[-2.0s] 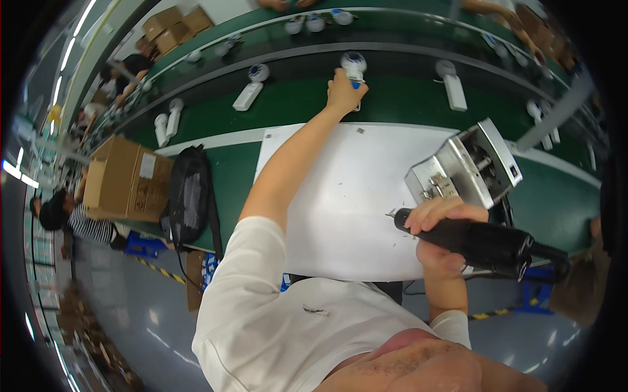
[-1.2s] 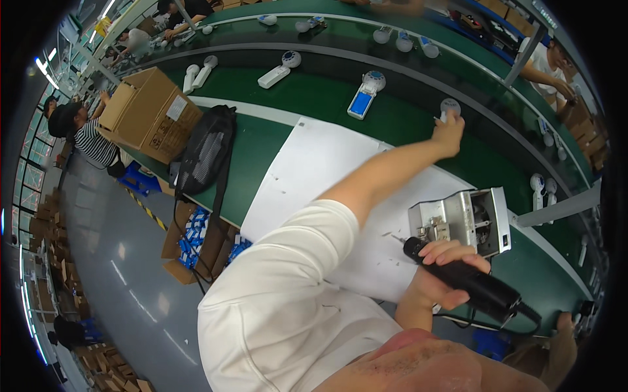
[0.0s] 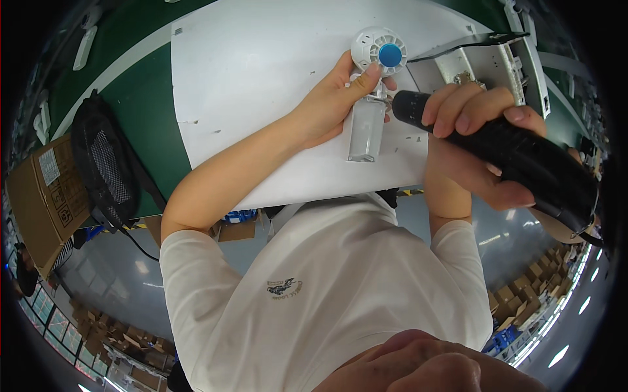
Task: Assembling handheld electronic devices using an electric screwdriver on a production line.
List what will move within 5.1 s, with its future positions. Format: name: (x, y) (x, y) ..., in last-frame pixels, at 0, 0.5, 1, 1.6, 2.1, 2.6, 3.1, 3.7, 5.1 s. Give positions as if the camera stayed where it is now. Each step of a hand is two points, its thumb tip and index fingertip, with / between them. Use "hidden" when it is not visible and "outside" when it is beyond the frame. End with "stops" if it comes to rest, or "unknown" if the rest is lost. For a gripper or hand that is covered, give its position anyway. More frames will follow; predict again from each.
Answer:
black electric screwdriver: (500, 147) (481, 120) (532, 156) (471, 116) (476, 133) (543, 175) (544, 189) hidden (492, 108)
white handheld fan: (372, 95) (369, 98) (366, 102) (369, 104) (362, 103) outside (57, 87) stops
white handheld fan: hidden hidden hidden hidden hidden hidden hidden outside (411, 96)
left hand: (377, 67)/(384, 60) (376, 69)/(385, 62) (377, 71)/(385, 69) (368, 63)/(386, 73) (366, 65)/(381, 70) outside outside outside (389, 60)/(402, 67)
right hand: (521, 232)/(520, 114) (518, 191)/(479, 87) (559, 259)/(566, 152) (520, 212)/(488, 82) (497, 217)/(449, 90) (554, 224)/(552, 123) (551, 243)/(558, 168) unknown

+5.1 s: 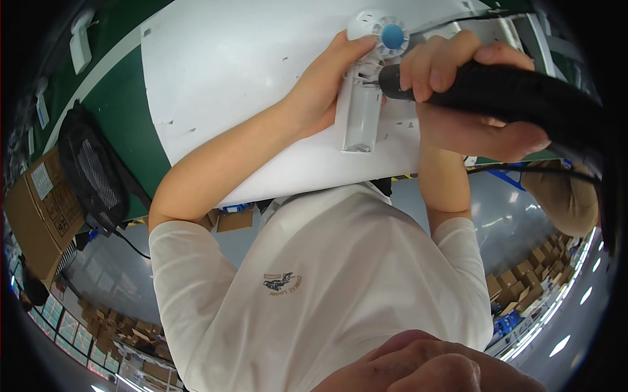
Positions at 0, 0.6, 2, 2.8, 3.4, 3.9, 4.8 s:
black electric screwdriver: (496, 95) (515, 128) (505, 113) (526, 119) (461, 223) (442, 183) (448, 200)
white handheld fan: (365, 83) (367, 87) (361, 87) (428, 124) outside hidden hidden
left hand: (370, 38)/(389, 46) (378, 44)/(390, 47) (367, 37)/(392, 49) (357, 29)/(389, 49) unknown
right hand: (554, 185)/(514, 63) (557, 223)/(544, 99) (547, 204)/(517, 70) (477, 105)/(477, 72) (450, 205)/(461, 184) (420, 163)/(442, 143) (432, 194)/(439, 167)

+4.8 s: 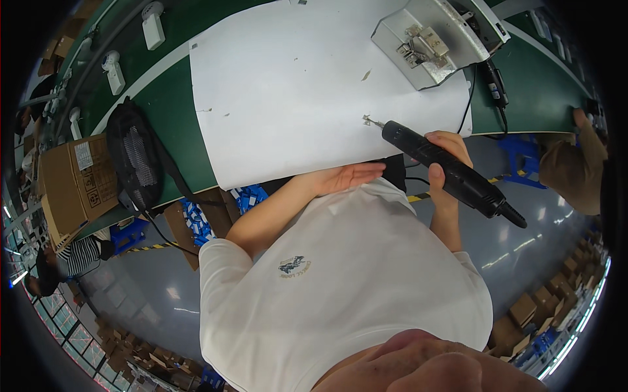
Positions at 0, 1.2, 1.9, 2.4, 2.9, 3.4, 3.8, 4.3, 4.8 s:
black electric screwdriver: (446, 170) (482, 199) (478, 183) (482, 187) (482, 174) (481, 170) (486, 176) (481, 174) (510, 181)
left hand: (360, 152)/(378, 160) (417, 180)/(402, 201) (402, 171)/(383, 186) (411, 162)/(397, 176) (413, 189)/(412, 195) (406, 181)/(408, 183) (407, 124)/(405, 135) (499, 19)/(495, 18) outside
right hand: (427, 164)/(431, 140) (497, 212)/(472, 180) (495, 196)/(465, 167) (505, 199)/(477, 169) (501, 178)/(467, 164) (494, 170)/(462, 161) (504, 175)/(473, 162) (499, 173)/(470, 161) (535, 202)/(509, 171)

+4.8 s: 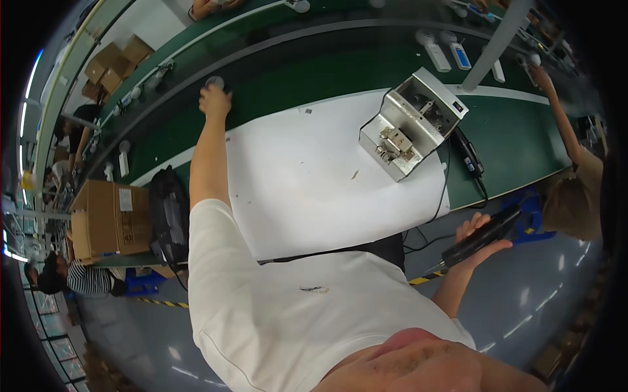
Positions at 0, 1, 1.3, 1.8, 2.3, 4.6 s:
black electric screwdriver: (481, 238) (421, 133) (403, 139) (388, 130) (411, 142) (424, 143)
white handheld fan: (215, 91) (353, 165) (352, 164) (350, 166) (350, 164) (221, 108)
left hand: (227, 91)/(213, 87) (340, 144)/(358, 147) (340, 142)/(357, 144) (339, 143)/(356, 146) (341, 141)/(356, 143) (257, 90)/(257, 78)
right hand: (510, 248)/(478, 230) (444, 148)/(417, 102) (451, 164)/(394, 112) (428, 146)/(375, 113) (456, 175)/(398, 116) (455, 176)/(410, 128)

